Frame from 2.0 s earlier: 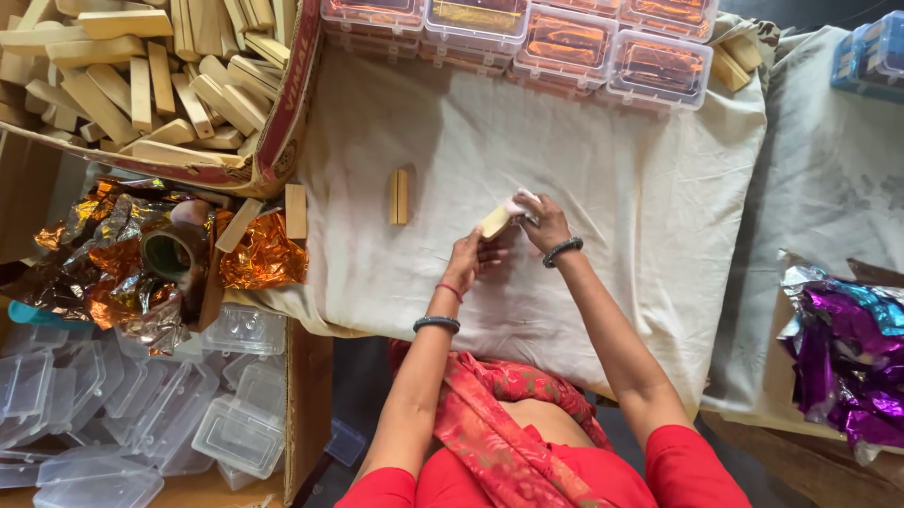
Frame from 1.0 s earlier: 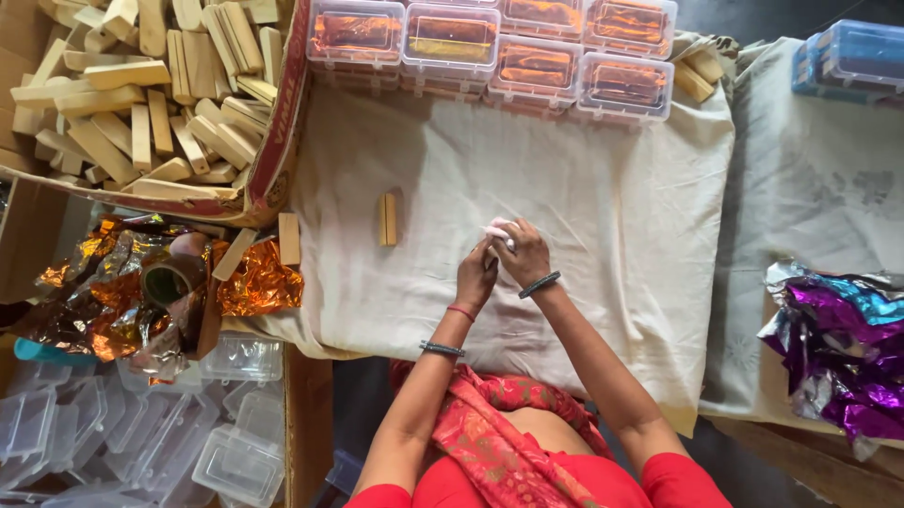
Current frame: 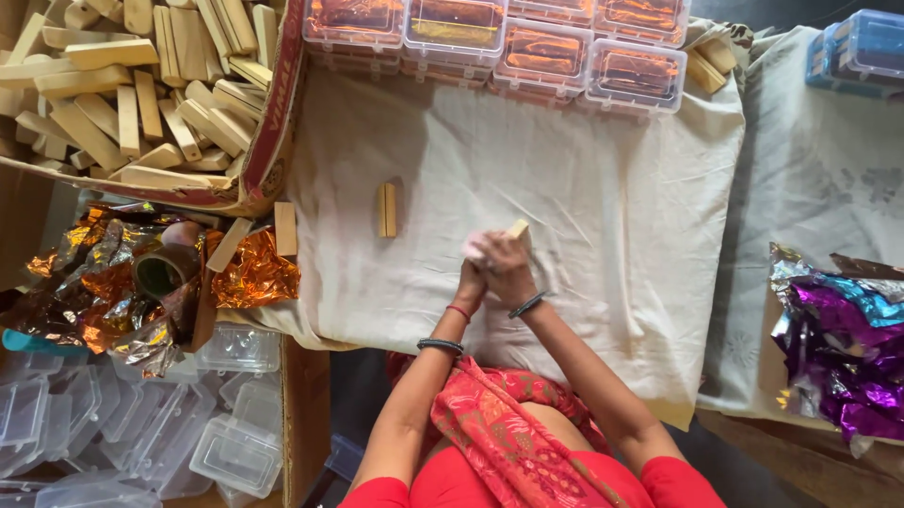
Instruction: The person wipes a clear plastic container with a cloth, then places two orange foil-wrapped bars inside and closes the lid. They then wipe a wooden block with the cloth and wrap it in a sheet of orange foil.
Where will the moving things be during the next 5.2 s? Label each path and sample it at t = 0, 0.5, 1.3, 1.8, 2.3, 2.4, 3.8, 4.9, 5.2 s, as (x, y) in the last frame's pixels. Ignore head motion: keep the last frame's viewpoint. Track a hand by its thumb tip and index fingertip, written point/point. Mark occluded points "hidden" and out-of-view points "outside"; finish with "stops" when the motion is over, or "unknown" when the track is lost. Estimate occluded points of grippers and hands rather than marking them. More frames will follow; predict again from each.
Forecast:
pale wooden block with rounded ends: (511, 234) (491, 255) (504, 233) (501, 229) (513, 236) (513, 239) (508, 240) (486, 260) (488, 259)
pale pink wiping cloth: (477, 248) (508, 234) (481, 250) (521, 227) (541, 226) (519, 229) (529, 265) (503, 251) (512, 239)
left hand: (495, 256)/(501, 252) (499, 261)/(500, 241) (471, 240)/(488, 239) (487, 248)/(492, 238) (510, 262)/(501, 240) (513, 265)/(501, 240) (509, 242)/(494, 223) (490, 265)/(489, 248) (492, 275)/(486, 248)
right hand: (484, 255)/(483, 237) (497, 248)/(504, 226) (484, 262)/(478, 244) (522, 217)/(526, 202) (532, 234)/(539, 223) (517, 239)/(521, 225) (535, 242)/(542, 250) (500, 234)/(502, 223) (511, 220)/(513, 216)

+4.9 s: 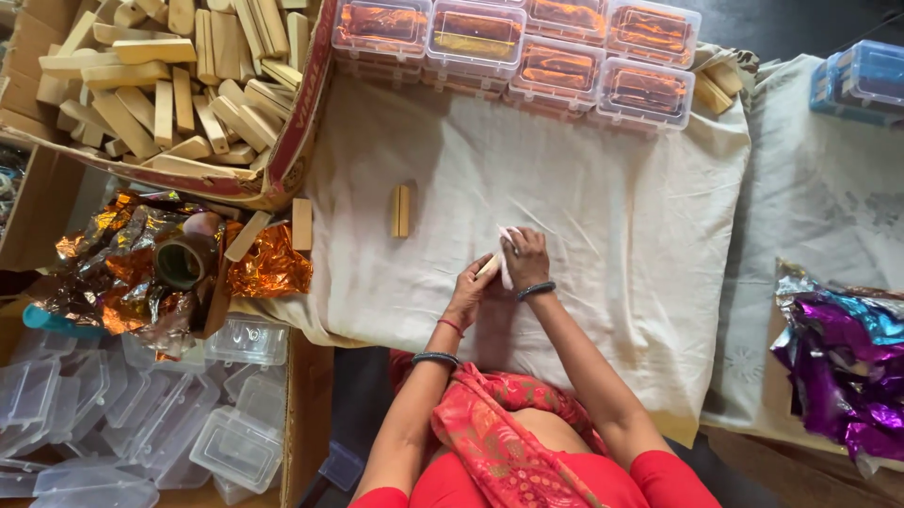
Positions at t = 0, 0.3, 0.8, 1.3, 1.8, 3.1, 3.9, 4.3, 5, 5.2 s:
pale wooden block with rounded ends: (490, 264) (492, 264) (500, 265) (532, 272) (555, 216) stops
pale pink wiping cloth: (507, 257) (517, 249) (548, 266) (627, 307) (635, 309) (590, 248) stops
left hand: (494, 269)/(494, 253) (496, 279)/(491, 253) (496, 283)/(492, 252) (525, 284)/(519, 261) (527, 242)/(527, 211) (179, 292)/(176, 283) (131, 255)/(104, 251) (87, 258)/(82, 261) (216, 312)/(208, 313) (217, 308)/(209, 310)
right hand: (504, 239)/(507, 228) (516, 227)/(518, 223) (543, 247)/(548, 238) (630, 286)/(638, 279) (634, 287)/(642, 280) (573, 248)/(604, 224) (580, 252)/(593, 237) (581, 256)/(595, 242) stops

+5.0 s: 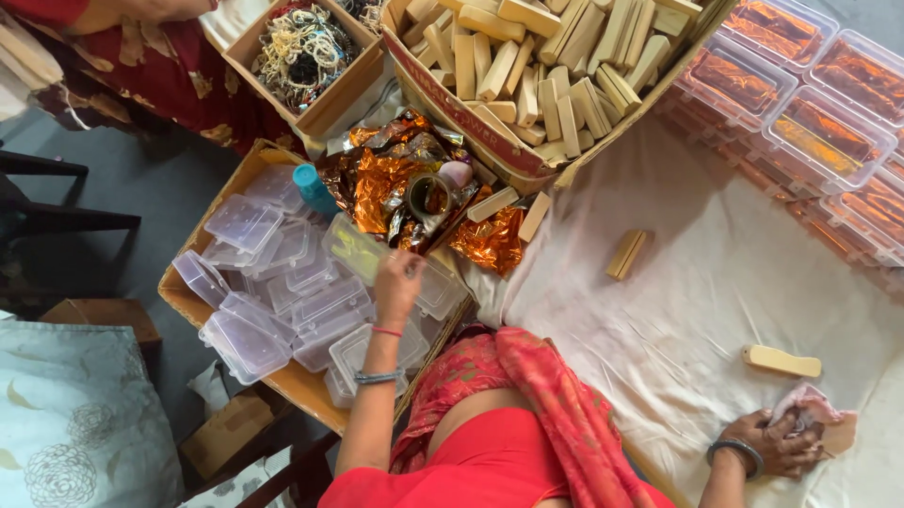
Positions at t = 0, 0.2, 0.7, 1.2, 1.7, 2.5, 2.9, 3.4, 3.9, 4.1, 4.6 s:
orange and silver foil sheet: hidden hidden hidden hidden (402, 235) (467, 231) (622, 300) (666, 353) (665, 375) (669, 368) (650, 379)
left hand: (425, 263)/(418, 261) (428, 261)/(421, 259) (384, 221)/(377, 224) (367, 220)/(362, 219) (401, 229)/(394, 222) (452, 216)/(456, 214) (614, 273)/(618, 274) (666, 326)/(668, 328) (672, 342)/(665, 351) (669, 337)/(663, 347) (685, 371)/(684, 353)
right hand: (762, 419)/(785, 416) (762, 423)/(786, 416) (760, 419)/(785, 414) (758, 419)/(782, 416) (757, 419)/(779, 416) (757, 426)/(787, 415) (737, 420)/(776, 412) (700, 376)/(735, 357) (695, 377)/(689, 372) (702, 373)/(693, 369) (697, 369)/(693, 368)

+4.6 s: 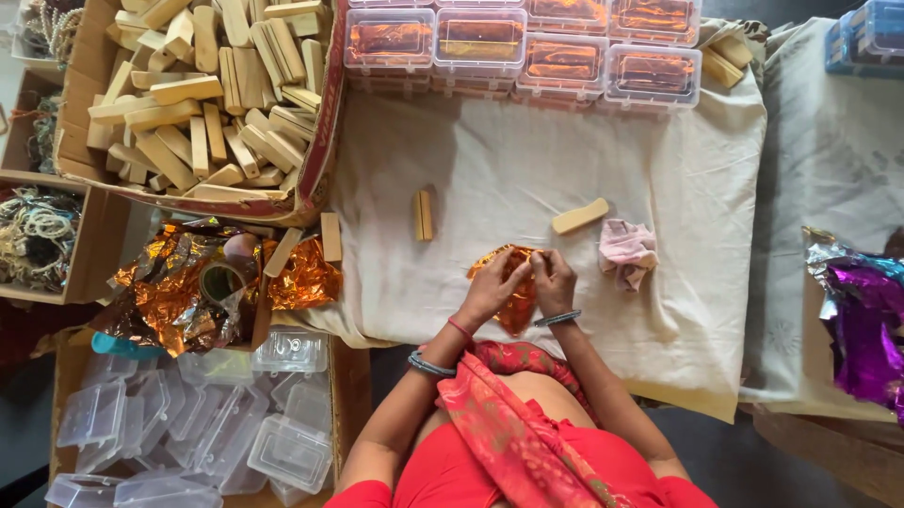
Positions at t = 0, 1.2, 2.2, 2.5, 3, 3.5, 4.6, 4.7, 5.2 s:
pale pink wiping cloth: (627, 251) (627, 251) (627, 251) (627, 251) (627, 251) (627, 251) (559, 249) (528, 256) (539, 213)
orange and silver foil sheet: (508, 286) (509, 270) (497, 239) (496, 241) (504, 251) (500, 251) stops
left hand: (523, 264)/(515, 250) (496, 256)/(507, 254) (477, 251)/(473, 258) (475, 252)/(472, 256) (471, 247)/(468, 253) (496, 260)/(495, 235) (515, 282)/(502, 240) stops
right hand: (536, 253)/(535, 253) (539, 235)/(535, 239) (507, 214)/(508, 187) (504, 236)/(510, 233) (492, 267)/(486, 241) (500, 261)/(493, 229) (555, 265)/(551, 247) (512, 281)/(508, 257) (521, 220)/(512, 202)

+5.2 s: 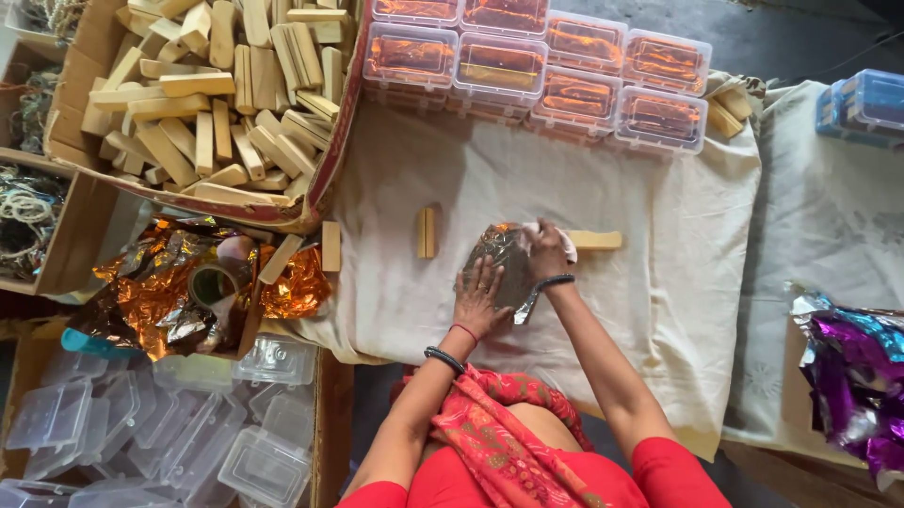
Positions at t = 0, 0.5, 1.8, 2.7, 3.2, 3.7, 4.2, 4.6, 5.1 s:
pale wooden block with rounded ends: (595, 240) (595, 240) (595, 240) (595, 240) (579, 239) (510, 251) (517, 242) stops
pale pink wiping cloth: (549, 241) (517, 227) (624, 304) stops
orange and silver foil sheet: (504, 268) (504, 268) (486, 258) (514, 256) (514, 261) stops
left hand: (512, 310)/(501, 264) (512, 310)/(499, 270) (507, 304)/(499, 270) (521, 298)/(532, 257) (532, 314)/(534, 260) (526, 312)/(518, 271) (517, 311)/(526, 280) (519, 318)/(525, 282) (492, 235)/(486, 217)
right hand: (528, 245)/(521, 226) (491, 246)/(483, 226) (506, 276)/(504, 258) (544, 249)/(554, 249) (573, 253)/(570, 229) (510, 262)/(509, 238) (518, 256)/(512, 227) (516, 257)/(509, 229) (548, 238)/(564, 217)

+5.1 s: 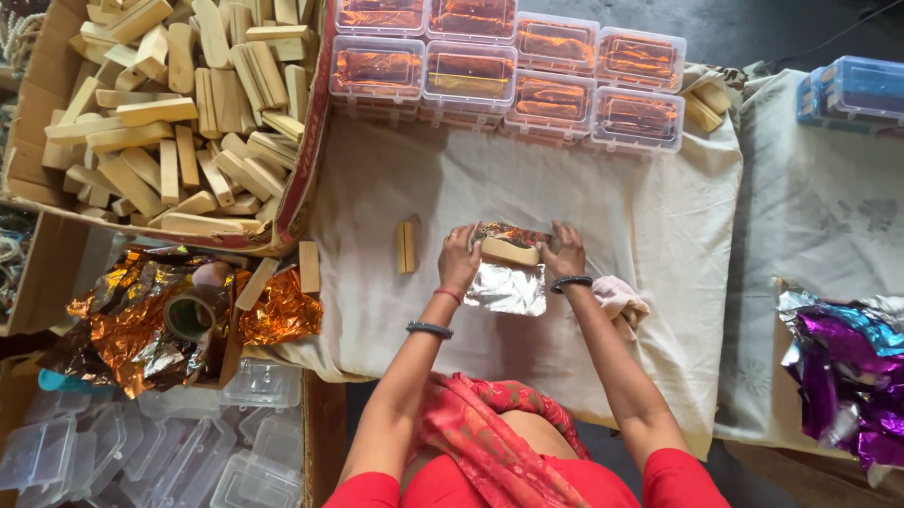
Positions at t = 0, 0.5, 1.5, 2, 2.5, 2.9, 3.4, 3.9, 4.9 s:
orange and silver foil sheet: (508, 271) (511, 245) (515, 259) (513, 271) (511, 275) (504, 276) (506, 283) (509, 279) (515, 263)
left hand: (481, 242)/(475, 224) (482, 229)/(483, 218) (476, 241)/(478, 237) (500, 290)/(504, 270) (497, 296)/(504, 276) (467, 276)/(465, 264) (491, 266)/(492, 249) (490, 269)/(491, 245) (490, 236)/(480, 235)
right hand: (539, 241)/(554, 219) (544, 246)/(545, 240) (550, 266)/(549, 260) (549, 269)/(546, 264) (525, 261)/(530, 248) (520, 268)/(528, 255) (520, 271)/(528, 254) (519, 275)/(531, 259) (532, 261)/(541, 247)

